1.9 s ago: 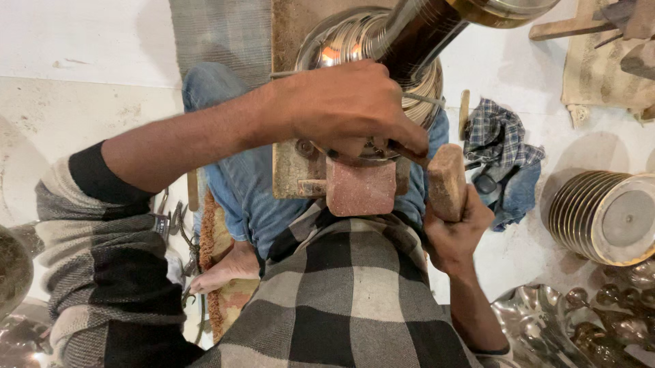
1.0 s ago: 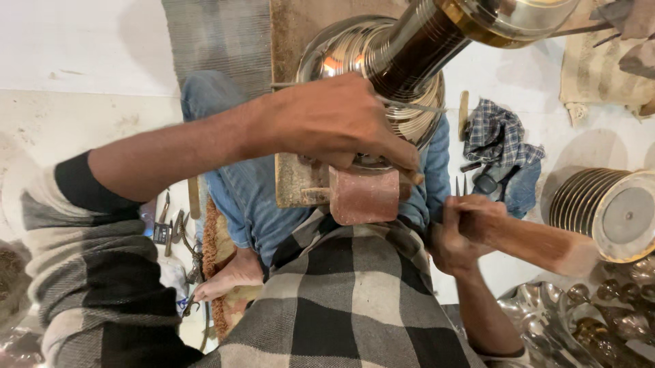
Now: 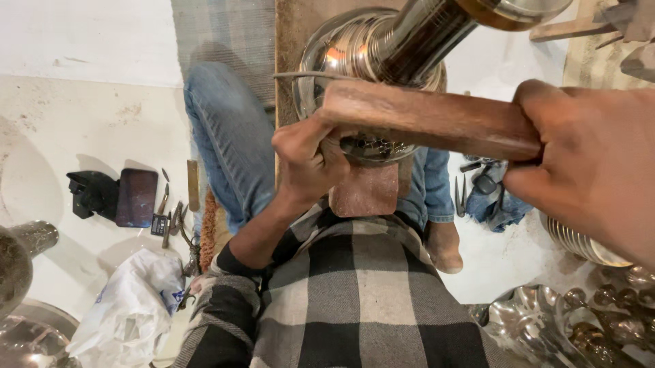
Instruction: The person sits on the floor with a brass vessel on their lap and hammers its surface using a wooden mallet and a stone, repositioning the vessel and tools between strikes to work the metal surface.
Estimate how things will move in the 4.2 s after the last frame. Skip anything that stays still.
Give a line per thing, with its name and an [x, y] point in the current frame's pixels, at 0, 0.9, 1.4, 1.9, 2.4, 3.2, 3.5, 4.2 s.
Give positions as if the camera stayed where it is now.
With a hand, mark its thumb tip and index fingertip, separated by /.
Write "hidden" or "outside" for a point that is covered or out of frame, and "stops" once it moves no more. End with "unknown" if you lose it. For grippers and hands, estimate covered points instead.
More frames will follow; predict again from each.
wooden mallet stick: [461, 124] [474, 170] [466, 209] [447, 210] [509, 168] [462, 119] [517, 121] [462, 185]
small metal chisel: [394, 134] [403, 143] [410, 172] [400, 180] [388, 145] [359, 135] [383, 134] [393, 155]
left hand: [338, 120]/[350, 108] [379, 131]/[416, 129] [391, 163]/[414, 167] [380, 156]/[408, 173] [362, 148]/[389, 127] [342, 126]/[365, 120] [353, 124]/[385, 112] [373, 165]/[396, 145]
right hand: [528, 168]/[550, 144] [480, 191]/[495, 184] [444, 198]/[455, 209] [440, 206]/[452, 207] [501, 186]/[515, 166] [508, 174]/[516, 146] [472, 173]/[487, 167] [476, 199]/[493, 190]

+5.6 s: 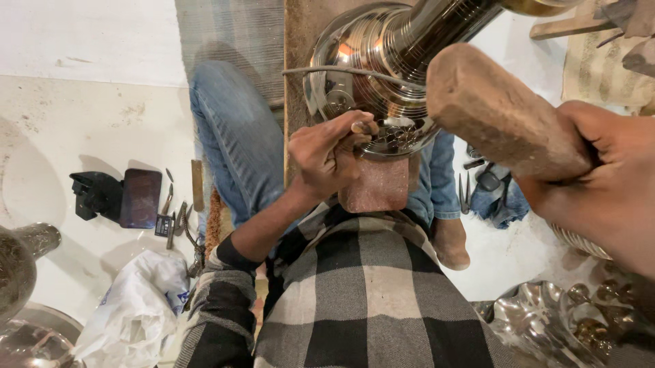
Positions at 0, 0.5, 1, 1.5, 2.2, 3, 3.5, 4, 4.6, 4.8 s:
wooden mallet stick: [517, 123] [502, 164] [474, 150] [450, 117] [474, 79] [418, 128] [397, 135] [400, 146] [428, 148] [459, 144]
small metal chisel: [363, 129] [388, 144] [295, 25] [276, 71] [258, 68] [360, 141] hidden hidden hidden hidden
left hand: [350, 126]/[365, 112] [375, 150]/[390, 133] [319, 31]/[303, 1] [298, 69]/[295, 39] [285, 76]/[271, 46] [350, 139]/[355, 126] [359, 144]/[354, 146] [364, 141]/[361, 130] [385, 150]/[385, 132] [390, 153]/[393, 145]
right hand: [522, 182]/[528, 155] [506, 179]/[521, 158] [428, 164]/[437, 136] [411, 143]/[417, 144] [431, 105]/[429, 85] [437, 162]/[453, 147] [470, 154]/[468, 112] [473, 170]/[494, 134] [480, 170]/[496, 147] [479, 175]/[501, 166]

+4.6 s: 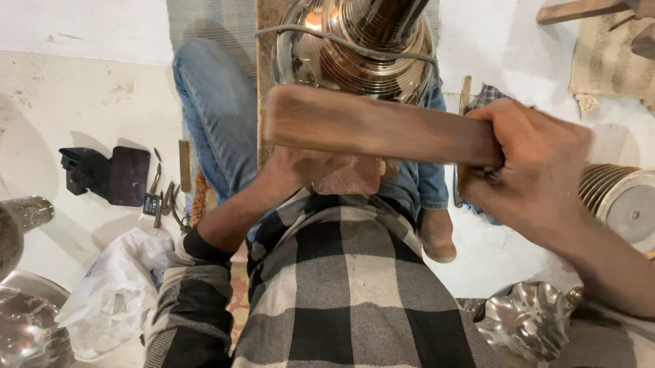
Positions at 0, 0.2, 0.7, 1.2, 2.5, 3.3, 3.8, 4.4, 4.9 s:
wooden mallet stick: [404, 131] [440, 129] [457, 147] [485, 178] [444, 157] [478, 145] [409, 119] [335, 85] [389, 106]
small metal chisel: hidden hidden [413, 125] [411, 144] [403, 130] [390, 128] hidden hidden hidden
left hand: [365, 134]/[364, 114] [372, 138]/[374, 129] [388, 120]/[419, 112] [387, 133]/[413, 126] [380, 140]/[409, 120] [368, 123]/[393, 116] [313, 129]/[325, 117] [315, 121]/[304, 111] [326, 119]/[318, 115]
right hand: [457, 155]/[473, 131] [459, 162]/[481, 152] [422, 180]/[431, 181] [435, 190]/[448, 181] [421, 182]/[436, 178] [455, 165]/[468, 162] [482, 155]/[512, 128] [445, 128]/[458, 87] [434, 120]/[458, 90]

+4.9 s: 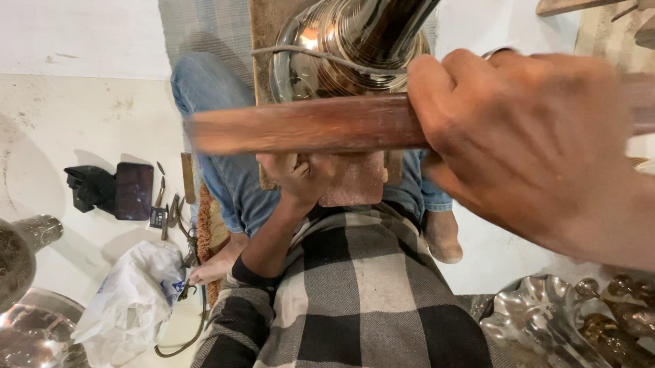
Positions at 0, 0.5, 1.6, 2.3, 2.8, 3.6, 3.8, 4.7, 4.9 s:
wooden mallet stick: [389, 121] [353, 140] [334, 114] [461, 135] [434, 153] [443, 140] [423, 127] [434, 187] [429, 184]
small metal chisel: hidden hidden hidden hidden [410, 132] hidden hidden [401, 121] [408, 153]
left hand: [326, 131]/[318, 127] [343, 140]/[335, 117] [324, 130]/[332, 123] [377, 140]/[387, 120] [378, 131]/[419, 119] [353, 129]/[374, 112] [324, 141]/[341, 122] [375, 137]/[409, 108] [368, 132]/[419, 138]
right hand: [435, 132]/[459, 104] [445, 159]/[459, 131] [444, 136]/[461, 102] [462, 172]/[470, 174] [408, 190]/[418, 189] [486, 178]/[500, 153] [489, 158]/[501, 125] [401, 187]/[410, 188] [395, 195]/[403, 191]

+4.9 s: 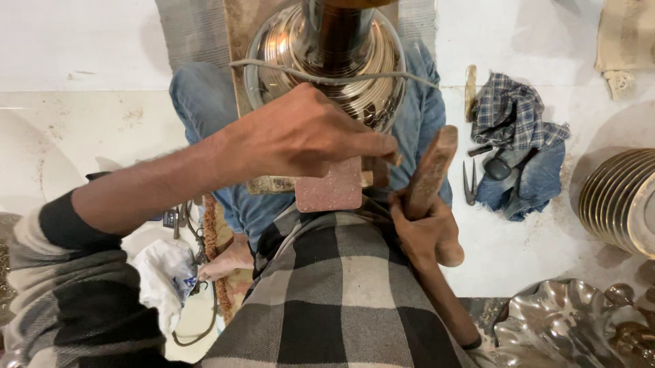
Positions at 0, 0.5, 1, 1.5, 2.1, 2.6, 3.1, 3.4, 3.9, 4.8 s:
wooden mallet stick: [427, 184] [444, 219] [431, 176] [436, 165] [397, 141] [403, 182] [426, 164] [419, 164] [402, 172] [449, 178]
small metal chisel: [389, 156] [385, 174] [375, 157] hidden hidden [316, 146] [338, 145] [353, 144] [379, 143] [376, 142]
left hand: [350, 135]/[399, 140] [352, 156]/[380, 156] [342, 146]/[370, 147] [308, 150]/[325, 139] [303, 144]/[298, 157] [337, 165]/[331, 134] [340, 158]/[326, 133] [335, 164]/[329, 142] [349, 132]/[391, 134] [338, 136]/[377, 139]
right hand: [392, 195]/[400, 192] [404, 185]/[433, 171] [430, 189]/[436, 186] [471, 176]/[490, 157] [476, 173]/[489, 149] [450, 145]/[477, 149] [470, 172]/[498, 160] [474, 187]/[488, 165] [383, 191]/[389, 181] [435, 185]/[443, 179]

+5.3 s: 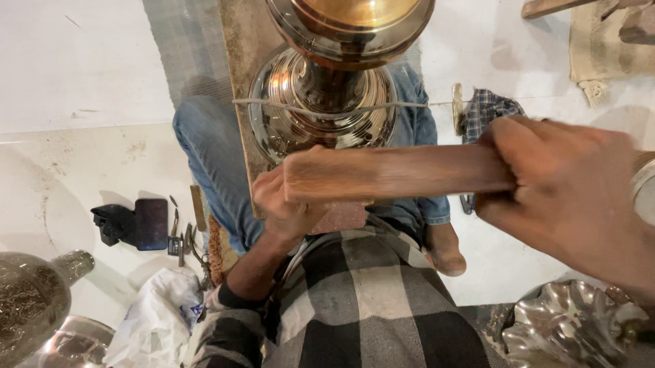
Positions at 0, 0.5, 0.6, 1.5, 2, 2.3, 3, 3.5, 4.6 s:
wooden mallet stick: [420, 171] [408, 185] [408, 200] [395, 174] [365, 161] [440, 174] [431, 205] [500, 156] [443, 172]
small metal chisel: [346, 169] [322, 174] [317, 175] hidden hidden [368, 141] [386, 177] [376, 153] hidden
left hand: [324, 177]/[317, 162] [334, 192]/[319, 166] [326, 180]/[312, 167] [345, 182]/[333, 160] [320, 153]/[314, 129] [346, 159]/[375, 123] [360, 188]/[387, 168] [355, 167]/[366, 139] [331, 172]/[321, 158]
right hand: [483, 192]/[509, 164] [454, 206]/[489, 171] [463, 202]/[495, 175] [412, 157]/[431, 146] [406, 174]/[412, 169] [387, 203]/[395, 201] [424, 207]/[436, 207] [465, 195]/[476, 176] [455, 179]/[470, 156]

